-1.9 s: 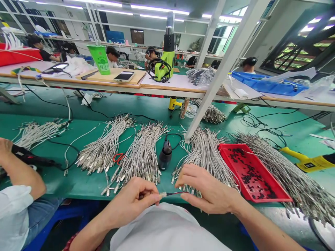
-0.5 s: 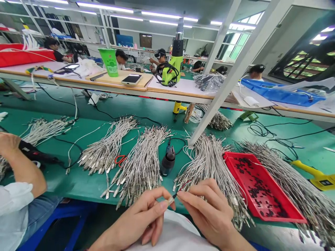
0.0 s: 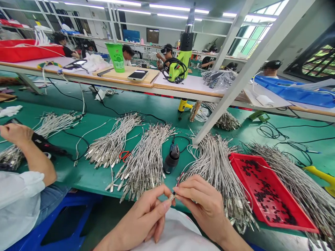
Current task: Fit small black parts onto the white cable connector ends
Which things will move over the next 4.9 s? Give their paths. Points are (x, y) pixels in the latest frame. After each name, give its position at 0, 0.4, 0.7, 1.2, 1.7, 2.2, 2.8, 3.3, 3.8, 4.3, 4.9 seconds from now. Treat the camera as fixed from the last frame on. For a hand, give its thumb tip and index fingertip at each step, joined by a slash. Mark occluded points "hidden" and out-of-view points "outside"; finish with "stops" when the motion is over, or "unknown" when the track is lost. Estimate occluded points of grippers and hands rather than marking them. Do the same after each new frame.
white cable with connector and thin wire ends: (171, 198) (175, 202) (177, 203) (175, 201) (172, 197) (174, 196) (182, 199) (181, 200) (179, 201) (179, 200) (178, 198)
left hand: (173, 200)/(173, 205) (177, 205)/(176, 215) (179, 205)/(178, 215) (177, 202)/(175, 212) (174, 203)/(172, 214) (175, 203)/(174, 213) (181, 205)/(176, 214) (180, 205)/(176, 213) (177, 204)/(174, 215) (177, 205)/(175, 214) (177, 202)/(175, 211)
right hand: (179, 195)/(173, 193) (181, 196)/(175, 199) (185, 192)/(180, 194) (184, 199)/(177, 197) (182, 195)/(177, 198) (184, 190)/(180, 193) (193, 196)/(190, 191) (192, 195)/(188, 197) (187, 193)/(185, 199) (198, 189)/(195, 191) (188, 195)/(184, 196)

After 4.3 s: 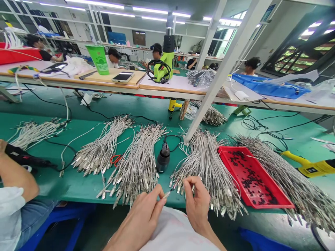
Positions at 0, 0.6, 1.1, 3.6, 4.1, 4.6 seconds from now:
white cable with connector and thin wire ends: (167, 195) (166, 193) (166, 194) hidden hidden (188, 190)
left hand: (165, 200)/(164, 209) (165, 197)/(163, 206) (167, 197)/(166, 202) unknown
right hand: (185, 182)/(183, 184) (176, 189)/(172, 191) (175, 189)/(172, 191) (258, 183)/(259, 183) (243, 171)/(246, 170) unknown

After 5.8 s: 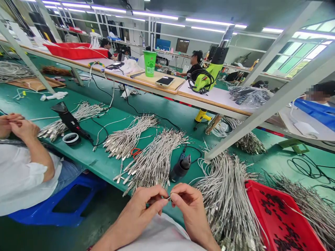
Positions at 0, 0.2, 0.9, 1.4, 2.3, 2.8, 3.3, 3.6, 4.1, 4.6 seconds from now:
small black sleeve: (170, 197) (173, 190) (173, 192) (173, 192) (172, 194) (171, 195) (170, 196) (168, 197) hidden hidden
left hand: (168, 199)/(170, 206) (170, 196)/(169, 205) (173, 196)/(171, 206) (171, 197)/(170, 206) (169, 201)/(172, 201) (168, 201)/(170, 206) (168, 200)/(170, 206) (168, 200)/(167, 205) (161, 203)/(165, 205) (165, 201)/(162, 214)
right hand: (171, 194)/(171, 198) (175, 190)/(175, 189) (177, 189)/(179, 184) (176, 189)/(178, 183) (176, 192)/(178, 186) (174, 194)/(176, 189) (172, 194)/(174, 189) (169, 197)/(173, 189) (183, 190)/(190, 181) (174, 193)/(178, 184)

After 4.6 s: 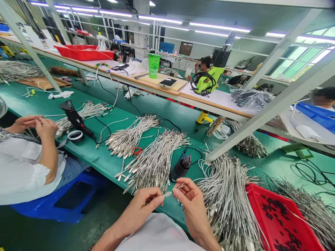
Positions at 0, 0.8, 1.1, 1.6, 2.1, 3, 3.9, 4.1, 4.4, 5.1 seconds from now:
white cable with connector and thin wire ends: (167, 195) (165, 203) (161, 211) (183, 198) (192, 159) (193, 152) (190, 156) stops
small black sleeve: hidden hidden (166, 208) (195, 201) (196, 160) (197, 153) (193, 157) stops
left hand: (165, 196)/(161, 208) (164, 204)/(162, 217) (159, 213)/(156, 228) (175, 199)/(164, 209) (191, 159)/(184, 164) (194, 151)/(188, 156) (191, 155)/(185, 159) stops
right hand: (174, 189)/(177, 181) (170, 199)/(173, 195) (178, 200)/(176, 186) (211, 212)/(205, 202) (209, 165)/(202, 164) (202, 156)/(201, 156) (199, 159)/(198, 160) stops

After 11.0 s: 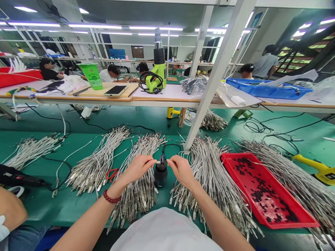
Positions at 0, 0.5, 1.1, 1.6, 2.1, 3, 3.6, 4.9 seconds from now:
white cable with connector and thin wire ends: (158, 162) (158, 161) (158, 162) (158, 162) (152, 171) (142, 183) (155, 165) (158, 163)
small black sleeve: (162, 162) (162, 161) (162, 162) (162, 162) (156, 171) (148, 182) (159, 165) (162, 163)
left hand: (157, 160)/(152, 170) (158, 161)/(153, 167) (157, 161)/(153, 168) (157, 162)/(155, 167) (149, 172)/(149, 173) (139, 181)/(138, 191) (154, 164)/(149, 173) (158, 162)/(154, 167)
right hand: (169, 160)/(169, 167) (168, 160)/(169, 165) (169, 161)/(169, 165) (168, 160)/(169, 164) (166, 168)/(165, 172) (158, 178)/(158, 183) (166, 164)/(167, 169) (168, 162)/(170, 165)

